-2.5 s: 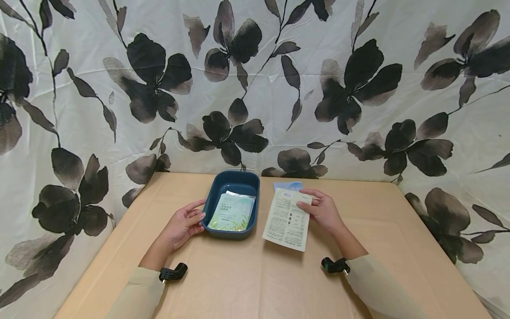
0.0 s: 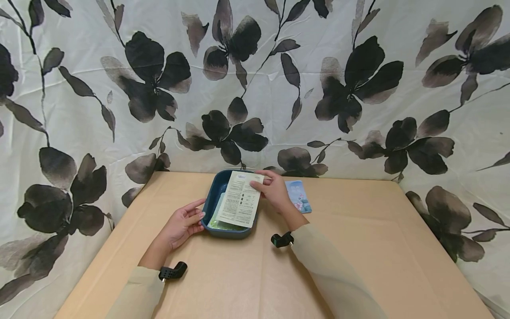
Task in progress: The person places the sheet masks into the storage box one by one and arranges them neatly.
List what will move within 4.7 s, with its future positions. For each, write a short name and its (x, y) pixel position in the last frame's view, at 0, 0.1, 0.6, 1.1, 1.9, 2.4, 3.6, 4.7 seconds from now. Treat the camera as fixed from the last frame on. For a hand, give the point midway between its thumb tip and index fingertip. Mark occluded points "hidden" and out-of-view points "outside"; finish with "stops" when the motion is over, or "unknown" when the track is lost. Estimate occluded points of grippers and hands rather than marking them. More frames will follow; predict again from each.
pale green sheet mask packet with printed text: (240, 199) (239, 199) (232, 204) (231, 205) (232, 208) stops
right hand: (250, 178) (248, 178) (239, 183) (239, 187) (243, 189) (246, 191) (272, 189) (298, 185)

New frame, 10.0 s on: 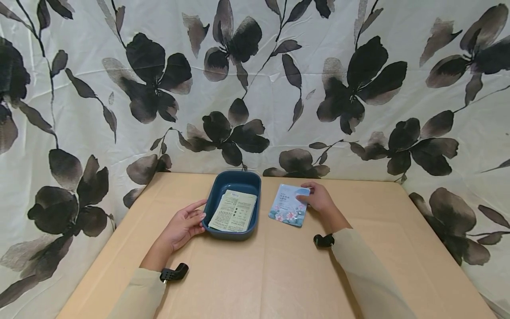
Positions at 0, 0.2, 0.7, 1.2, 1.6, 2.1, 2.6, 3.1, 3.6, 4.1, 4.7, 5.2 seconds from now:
blue floral sheet mask packet: (289, 205) (288, 206) (287, 209) (289, 211) (290, 213) (290, 214) (289, 217) (288, 219) (285, 218) (280, 218) (268, 217) (261, 212)
right hand: (299, 192) (298, 193) (297, 196) (298, 197) (299, 198) (300, 199) (299, 200) (298, 202) (296, 201) (291, 201) (279, 200) (271, 195)

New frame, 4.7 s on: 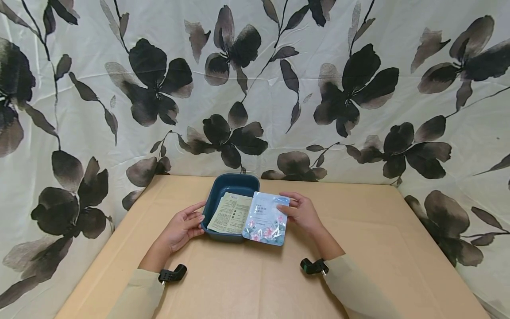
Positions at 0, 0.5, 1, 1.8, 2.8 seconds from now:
blue floral sheet mask packet: (267, 218) (260, 213) (253, 208) (241, 200) (232, 209)
right hand: (278, 201) (270, 196) (263, 190) (249, 182) (241, 193)

